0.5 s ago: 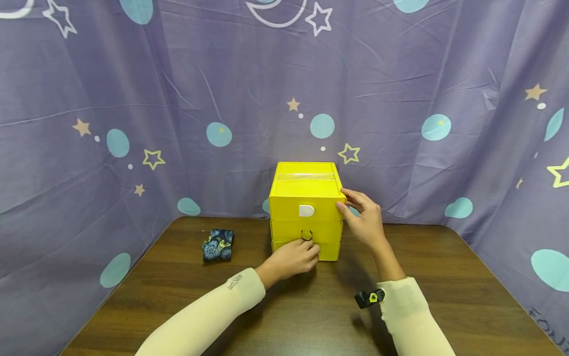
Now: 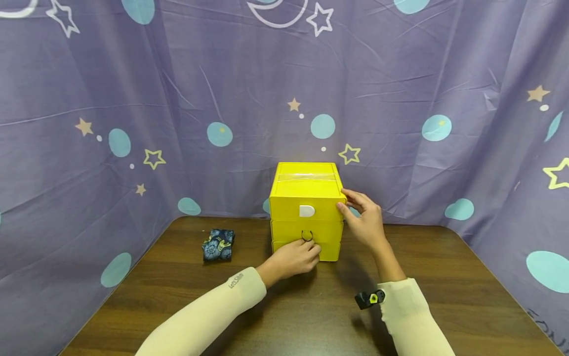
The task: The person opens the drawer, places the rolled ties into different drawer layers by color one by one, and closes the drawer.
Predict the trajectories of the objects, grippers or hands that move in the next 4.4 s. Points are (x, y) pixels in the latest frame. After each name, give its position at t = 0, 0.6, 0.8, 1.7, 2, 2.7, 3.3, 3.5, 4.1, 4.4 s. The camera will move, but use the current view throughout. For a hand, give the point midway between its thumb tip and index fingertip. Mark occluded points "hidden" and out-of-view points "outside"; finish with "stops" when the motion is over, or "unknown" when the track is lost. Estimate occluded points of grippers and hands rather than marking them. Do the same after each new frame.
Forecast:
yellow drawer with white pull tab: (320, 252) (319, 254) (319, 255) (315, 260) (314, 261) (310, 265) (308, 269) (308, 270) (307, 275) (307, 276)
left hand: (307, 256) (307, 258) (307, 260) (308, 271) (308, 274) (308, 281) (308, 290) (307, 293) (308, 305) (308, 307)

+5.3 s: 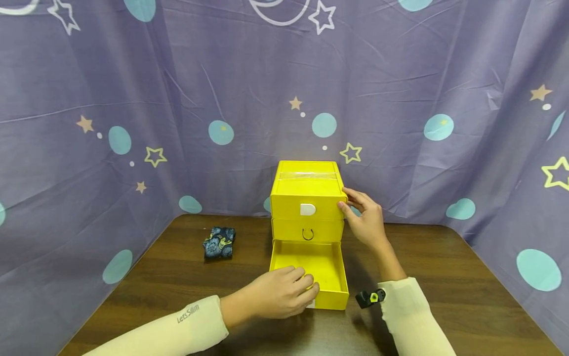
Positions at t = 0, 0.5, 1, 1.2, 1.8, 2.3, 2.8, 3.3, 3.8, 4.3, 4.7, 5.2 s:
rolled dark blue floral tie: (219, 243) (219, 243) (219, 243) (219, 243) (228, 242) (228, 236) (230, 229) (239, 228) (256, 237) (271, 244) (285, 252) (301, 259)
left hand: (307, 292) (276, 259) (239, 241) (231, 243) (222, 243) (218, 237) (222, 228) (230, 228) (247, 239) (262, 253) (276, 254) (291, 260)

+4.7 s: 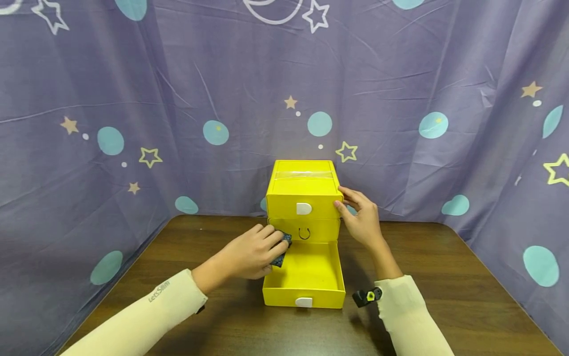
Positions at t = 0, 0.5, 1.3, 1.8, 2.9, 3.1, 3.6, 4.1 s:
rolled dark blue floral tie: (280, 250) (296, 257) (305, 268) (304, 269) (293, 266) stops
left hand: (272, 253) (288, 259) (300, 267) (299, 268) (297, 263) (299, 268) (307, 291) (307, 319)

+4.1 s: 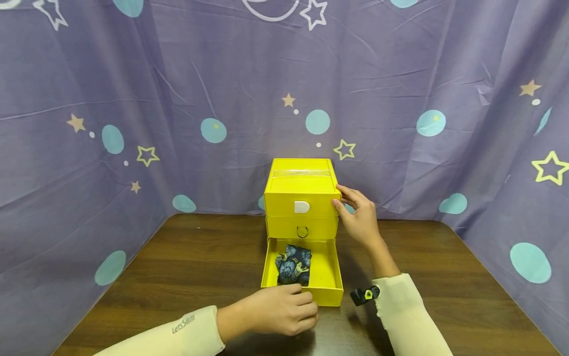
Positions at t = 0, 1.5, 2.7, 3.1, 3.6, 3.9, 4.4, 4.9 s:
yellow drawer with white pull tab: (313, 275) (312, 275) (312, 267) (312, 264) (313, 258) (315, 256) (316, 253) (317, 249)
left hand: (306, 319) (300, 306) (298, 288) (299, 282) (300, 273) (298, 267) (299, 260) (300, 255)

